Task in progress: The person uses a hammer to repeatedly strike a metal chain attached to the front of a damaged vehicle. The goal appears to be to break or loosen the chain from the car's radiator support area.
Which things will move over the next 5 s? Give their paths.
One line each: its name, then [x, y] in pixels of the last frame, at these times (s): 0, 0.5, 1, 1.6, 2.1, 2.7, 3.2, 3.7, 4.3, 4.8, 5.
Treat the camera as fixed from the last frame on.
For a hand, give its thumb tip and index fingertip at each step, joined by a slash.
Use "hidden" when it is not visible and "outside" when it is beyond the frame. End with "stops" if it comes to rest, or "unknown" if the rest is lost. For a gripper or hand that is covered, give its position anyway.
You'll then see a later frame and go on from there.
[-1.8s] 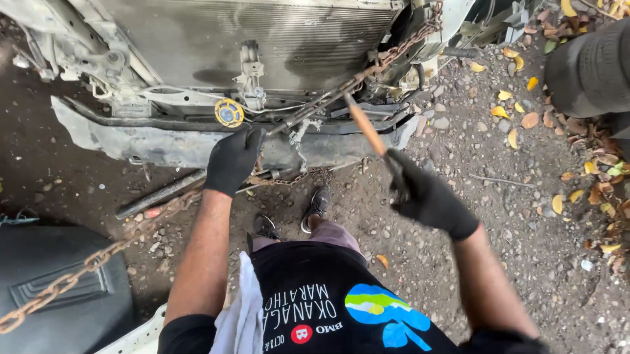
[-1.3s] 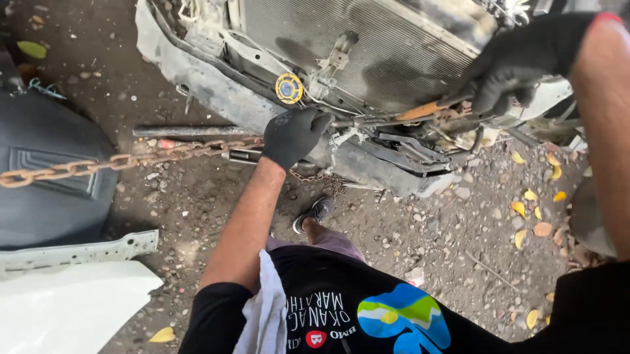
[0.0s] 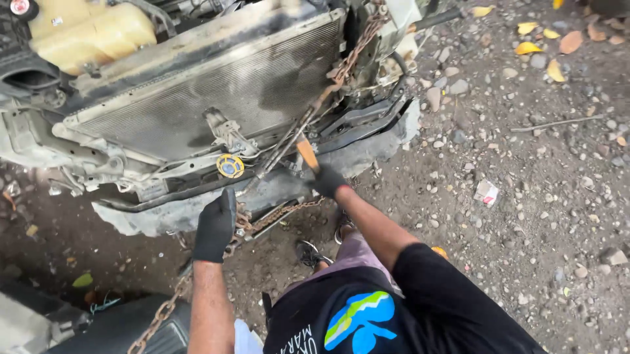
orange-handled adjustable wrench: [308, 155] [349, 187] [269, 143] [265, 123] [303, 147] [318, 157] [370, 171] [287, 140] [309, 153] [309, 136] [307, 137]
metal turnbuckle on rusty chain: [287, 144] [267, 149] [245, 168] [252, 153] [272, 139] [265, 143] [278, 137] [282, 144] [282, 145] [286, 134] [290, 133]
left hand: [227, 192]/[235, 205] [222, 196]/[214, 191] [236, 205]/[198, 192] [217, 191]/[208, 184] [234, 192]/[218, 189] [237, 204]/[203, 184] [234, 174]/[223, 163] [232, 179]/[223, 173] [246, 200]/[232, 188] [254, 194]/[240, 189] [254, 199]/[239, 192]
right hand: [305, 184]/[312, 168] [363, 250]/[366, 211] [311, 148]/[291, 128] [280, 112]/[284, 99] [326, 193]/[328, 148] [325, 193]/[338, 187] [380, 216]/[385, 216] [334, 174]/[315, 151] [359, 182]/[329, 152] [331, 181]/[332, 147] [314, 171]/[321, 152]

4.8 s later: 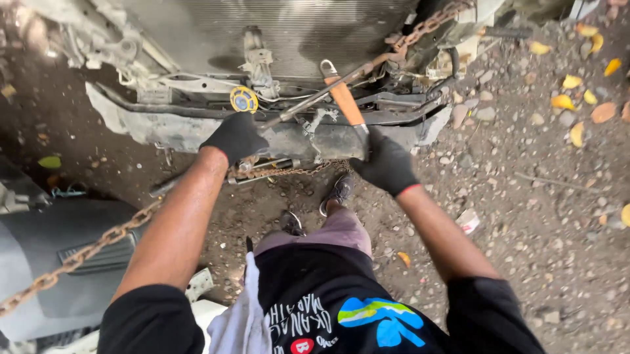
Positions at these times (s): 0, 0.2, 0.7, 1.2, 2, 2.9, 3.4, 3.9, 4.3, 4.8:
orange-handled adjustable wrench: [348, 106] [340, 107] [349, 132] [358, 158] [333, 87] [361, 170] [370, 197] [353, 97] [338, 79] [351, 111]
metal turnbuckle on rusty chain: [320, 95] [324, 96] [312, 115] [328, 92] [315, 99] [318, 99] [330, 86] [325, 93] [319, 92] [326, 92]
left hand: [264, 144]/[251, 134] [264, 149]/[250, 136] [257, 157]/[246, 143] [272, 140]/[260, 124] [266, 131]/[260, 121] [259, 145]/[246, 134] [273, 135]/[258, 124] [274, 132]/[264, 123] [275, 125]/[267, 119] [271, 141]/[259, 127]
right hand: [351, 160]/[365, 127] [335, 144]/[348, 128] [300, 122]/[303, 121] [363, 209]/[372, 183] [358, 123]/[370, 100] [301, 116]/[307, 111] [368, 231]/[376, 226] [397, 141]/[371, 93] [378, 106]/[362, 84] [351, 165]/[375, 125]

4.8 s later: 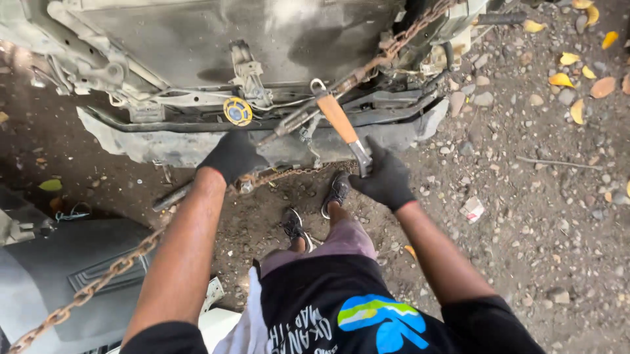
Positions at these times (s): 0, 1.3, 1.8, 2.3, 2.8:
orange-handled adjustable wrench: [342, 125] [354, 110] [330, 101] [348, 125] [323, 123]
metal turnbuckle on rusty chain: [315, 107] [322, 108] [314, 112] [327, 104] [314, 107]
left hand: [264, 162]/[252, 148] [270, 149]/[262, 141] [265, 151]/[261, 143] [268, 160]/[260, 144] [266, 161]/[252, 142]
right hand: [346, 179]/[367, 135] [407, 156]/[380, 115] [377, 98]/[374, 80] [350, 175]/[371, 143] [317, 146]/[324, 146]

